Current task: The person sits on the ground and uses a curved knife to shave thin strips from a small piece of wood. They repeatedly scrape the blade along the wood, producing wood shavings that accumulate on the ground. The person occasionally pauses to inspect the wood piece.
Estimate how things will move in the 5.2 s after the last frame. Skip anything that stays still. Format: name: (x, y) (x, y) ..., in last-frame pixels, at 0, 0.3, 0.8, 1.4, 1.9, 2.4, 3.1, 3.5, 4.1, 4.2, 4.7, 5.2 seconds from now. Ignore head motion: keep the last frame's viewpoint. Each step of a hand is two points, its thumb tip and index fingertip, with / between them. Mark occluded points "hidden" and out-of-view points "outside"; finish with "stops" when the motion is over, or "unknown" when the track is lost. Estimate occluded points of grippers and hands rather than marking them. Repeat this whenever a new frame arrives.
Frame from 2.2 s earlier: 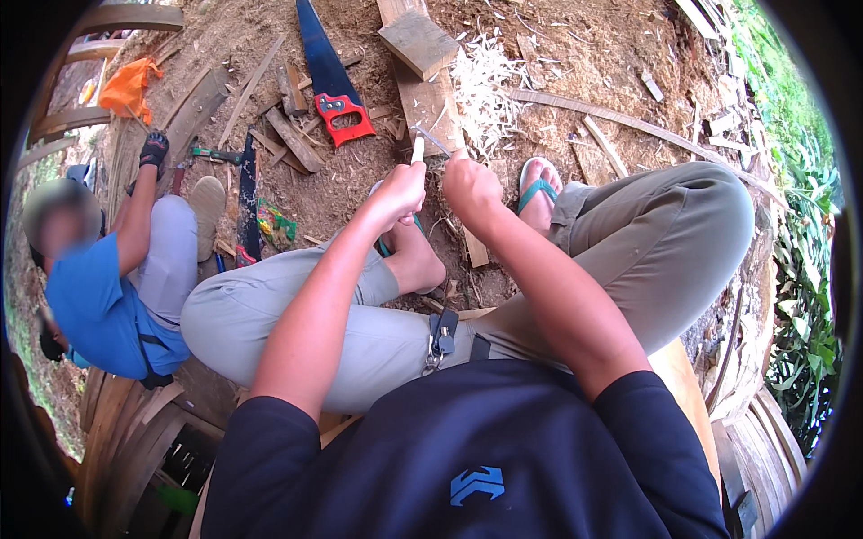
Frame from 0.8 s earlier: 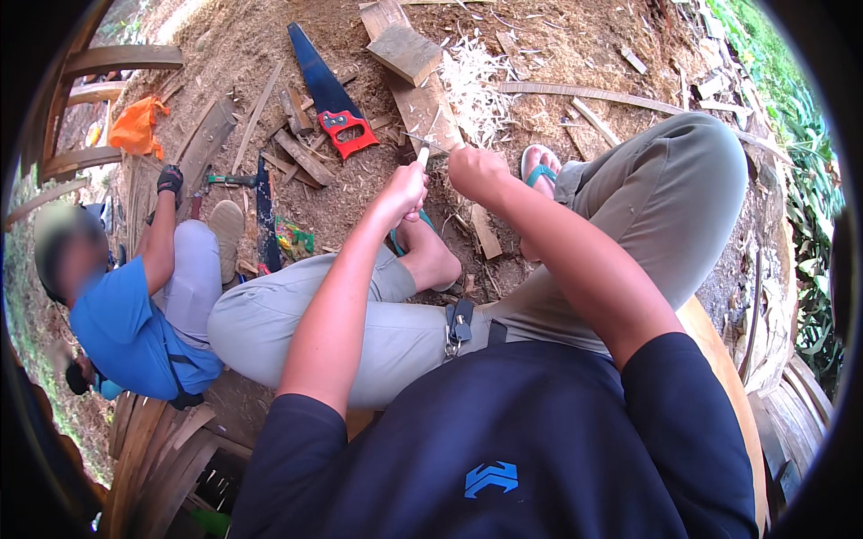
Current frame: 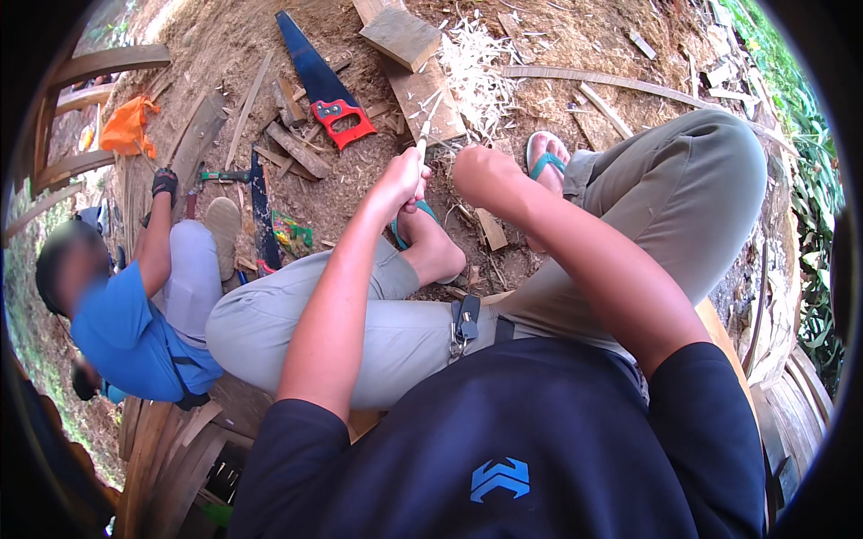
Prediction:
curved knife: (456, 148) (446, 150) (444, 129) (443, 153) (462, 131) (440, 154) (455, 125) (442, 153) (431, 144) (450, 134) (488, 34) outside
pale whittled wooden stick: (421, 148) (424, 147) (421, 145) (416, 148) (422, 149) (419, 149) (420, 148) (419, 151) (418, 152) (430, 161) (434, 112) (431, 73)
left hand: (417, 152)/(427, 175) (421, 152)/(429, 172) (416, 151)/(425, 167) (410, 153)/(424, 167) (419, 156)/(430, 170) (418, 154)/(427, 175) (419, 157)/(428, 172) (418, 156)/(426, 175) (416, 160)/(422, 180) (424, 165)/(429, 184) (415, 125)/(434, 141) (400, 105)/(426, 117)
right hand: (472, 180)/(476, 170) (472, 196)/(475, 171) (459, 162)/(464, 148) (477, 201)/(479, 178) (485, 173)/(485, 153) (482, 208)/(474, 179) (488, 165)/(484, 142) (488, 201)/(479, 173) (471, 192)/(469, 157) (484, 180)/(479, 153) (473, 65)/(507, 89) (459, 28)/(463, 37)

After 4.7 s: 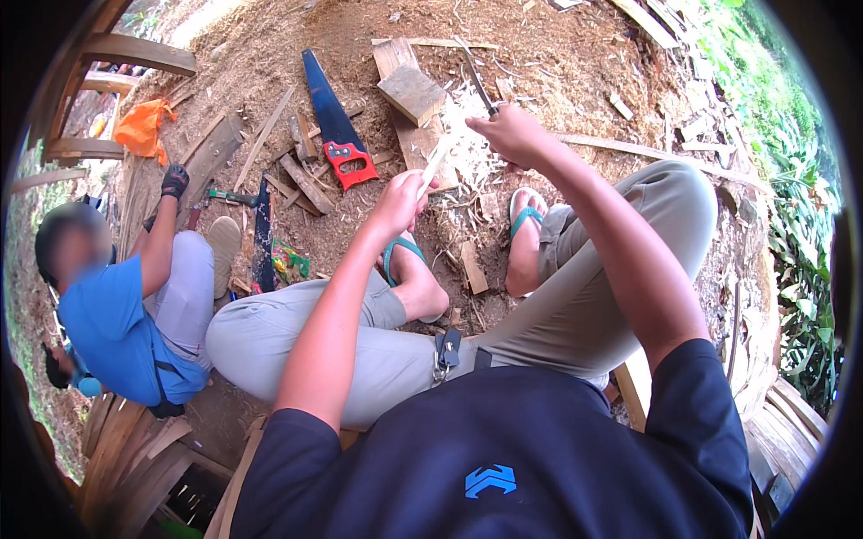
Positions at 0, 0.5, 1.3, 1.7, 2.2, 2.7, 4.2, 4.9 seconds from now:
curved knife: (485, 98) (490, 65) (510, 57) (501, 70) (464, 107) (439, 174) (415, 185) (434, 205)
pale whittled wooden stick: (434, 163) (435, 129) (428, 111) (443, 136) (428, 158) (415, 174) (395, 177) (421, 193)
left hand: (417, 173)/(431, 189) (407, 154)/(428, 167) (402, 136)/(396, 138) (429, 158)/(433, 167) (422, 172)/(428, 182) (411, 186)/(410, 196) (391, 184)/(397, 200) (415, 202)/(423, 230)
right hand: (470, 125)/(497, 147) (462, 92)/(464, 99) (479, 77)/(484, 80) (472, 98)/(476, 98) (462, 129)/(480, 131) (454, 179)/(472, 186) (445, 217)/(448, 196) (462, 236)/(468, 225)

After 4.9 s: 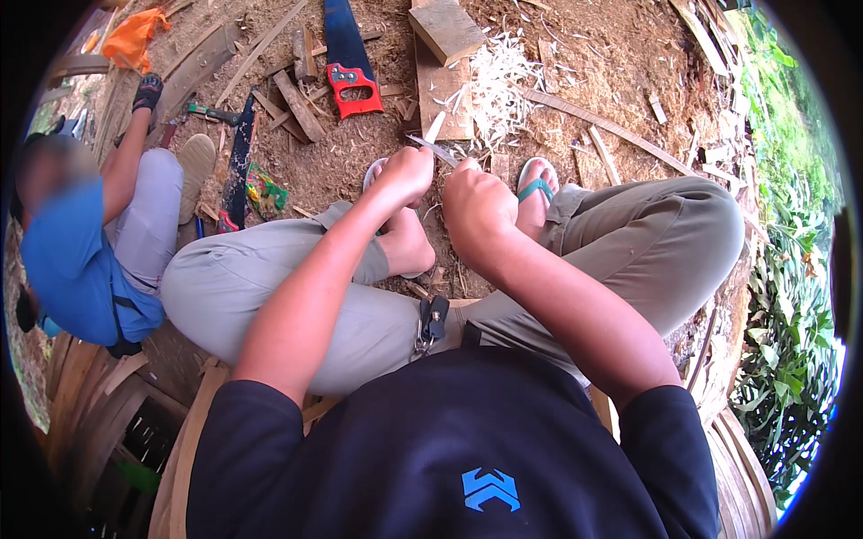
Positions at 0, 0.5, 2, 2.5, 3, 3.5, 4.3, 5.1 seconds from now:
curved knife: (444, 155) (421, 143) (472, 36) (490, 51) (448, 141) (432, 139) (433, 143) (425, 158)
pale whittled wooden stick: (429, 139) (411, 133) (429, 79) (425, 121) (424, 125) (414, 127) (409, 132) (419, 147)
left hand: (420, 148)/(422, 179) (398, 140)/(399, 156) (424, 76)/(412, 64) (415, 135)/(418, 150) (420, 140)/(415, 152) (405, 151)/(400, 153) (402, 140)/(387, 155) (416, 174)/(403, 175)
right hand: (469, 196)/(477, 186) (442, 178)/(455, 167) (462, 97)/(475, 75) (485, 88)/(500, 83) (478, 179)/(482, 165) (464, 167)/(473, 156) (457, 178)/(464, 164) (447, 202)/(460, 177)

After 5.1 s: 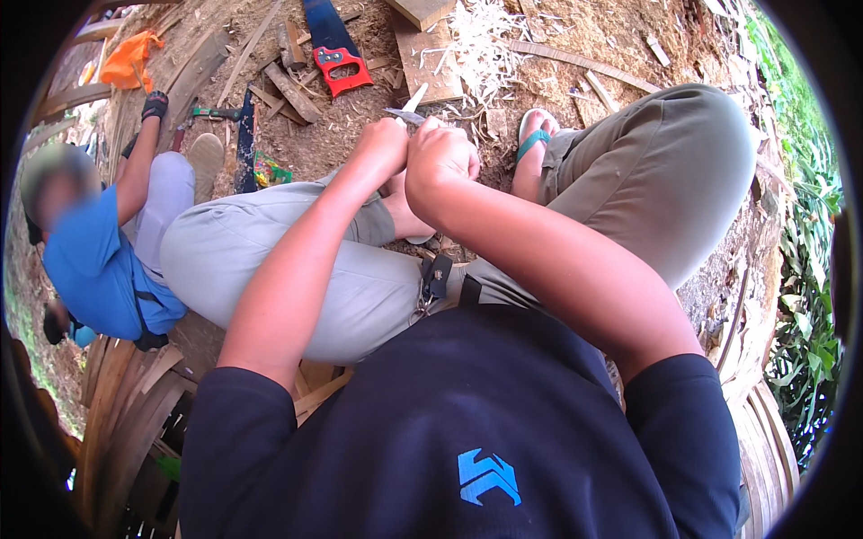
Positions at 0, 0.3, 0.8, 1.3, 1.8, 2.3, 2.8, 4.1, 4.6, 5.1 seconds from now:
curved knife: (413, 119) (428, 96) (427, 119) (417, 120) (453, 78) (432, 117) (411, 101) (430, 89) (461, 57) (432, 109)
pale whittled wooden stick: (407, 110) (406, 113) (406, 110) (403, 112) (404, 107) (411, 106) (406, 106) (406, 113) (400, 87) (406, 103)
left hand: (407, 136)/(396, 139) (406, 129)/(395, 138) (401, 124)/(395, 136) (399, 133)/(391, 142) (404, 120)/(394, 128) (412, 123)/(407, 133) (410, 124)/(399, 135) (410, 133)/(402, 140) (394, 100)/(399, 116) (405, 109)/(403, 124)
right hand: (441, 159)/(451, 133) (443, 133)/(451, 112) (465, 165)/(464, 136) (448, 165)/(452, 130) (485, 130)/(486, 107) (466, 162)/(466, 136) (433, 124)/(445, 113) (461, 107)/(463, 98) (486, 87)/(489, 86) (463, 132)/(468, 123)

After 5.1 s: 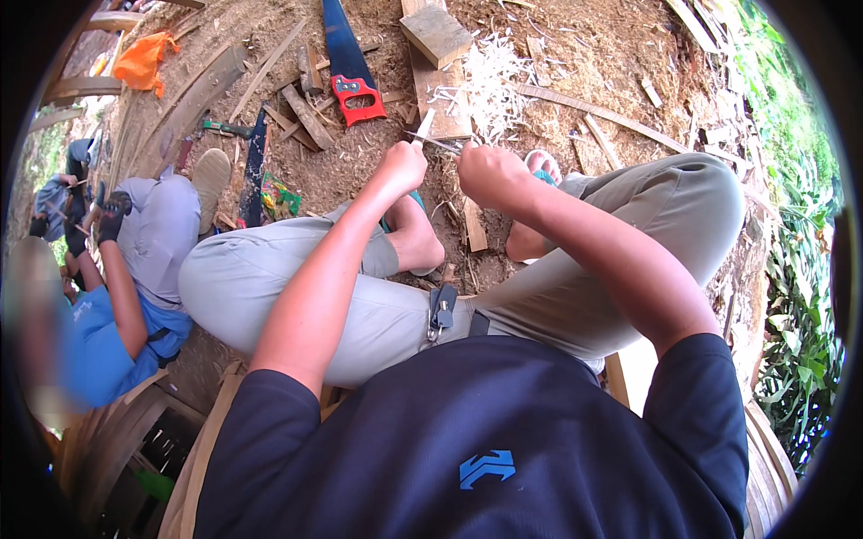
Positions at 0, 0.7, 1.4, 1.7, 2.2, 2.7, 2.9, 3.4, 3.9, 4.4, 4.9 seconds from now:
curved knife: (445, 147) (459, 117) (489, 40) (462, 69) (453, 144) (464, 116) (446, 126) (442, 145) (460, 106) (457, 123) (496, 103)
pale whittled wooden stick: (419, 139) (436, 145) (442, 106) (439, 129) (426, 134) (429, 139) (427, 134) (431, 137) (433, 144) (433, 135) (431, 109)
left hand: (418, 144)/(414, 159) (430, 154)/(423, 169) (439, 118)/(433, 114) (438, 139)/(435, 156) (423, 143)/(426, 170) (429, 140)/(429, 166) (427, 140)/(426, 166) (438, 168)/(435, 176) (437, 167)/(433, 176) (437, 157)/(434, 166) (424, 120)/(430, 144)
right hand: (473, 170)/(477, 162) (481, 150)/(485, 136) (463, 73)/(473, 88) (455, 97)/(469, 98) (464, 150)/(493, 165) (474, 126)/(495, 134) (461, 134)/(484, 143) (460, 154)/(482, 162) (472, 115)/(488, 121) (472, 131)/(493, 141) (496, 104)/(520, 120)

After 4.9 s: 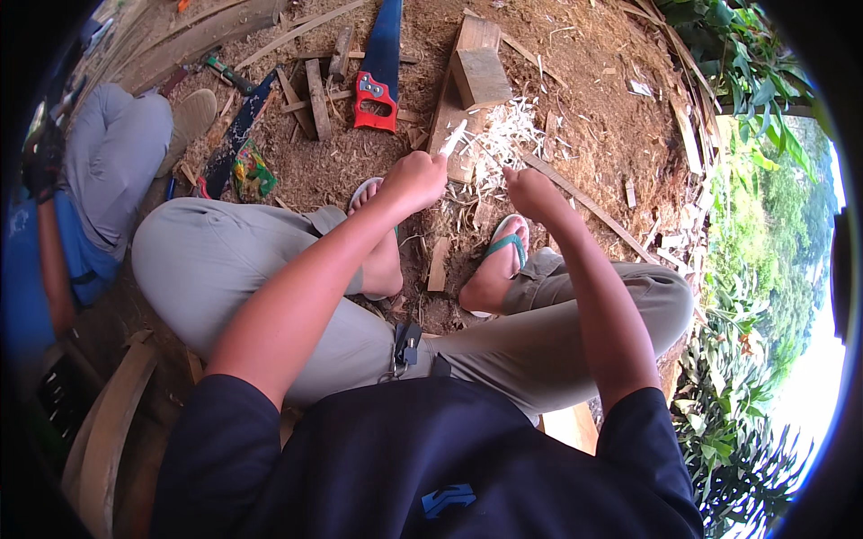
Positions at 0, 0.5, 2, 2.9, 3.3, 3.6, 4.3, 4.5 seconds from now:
curved knife: (504, 164) (563, 101) (620, 100) (627, 92) (620, 90) (618, 90) (602, 91) (600, 91)
pale whittled wooden stick: (448, 148) (495, 104) (505, 77) (498, 69) (490, 70) (490, 65) (477, 65) (475, 65)
left hand: (439, 156)/(431, 179) (465, 119)/(456, 153) (450, 77)/(446, 73) (430, 68)/(421, 56) (424, 64)/(414, 54) (421, 56)/(416, 53) (415, 49)/(424, 54) (414, 47)/(422, 55)
right hand: (506, 166)/(517, 186) (531, 105)/(529, 121) (577, 94)/(594, 105) (583, 90)/(596, 98) (576, 91)/(592, 104) (574, 93)/(590, 105) (555, 102)/(575, 107) (560, 99)/(576, 106)

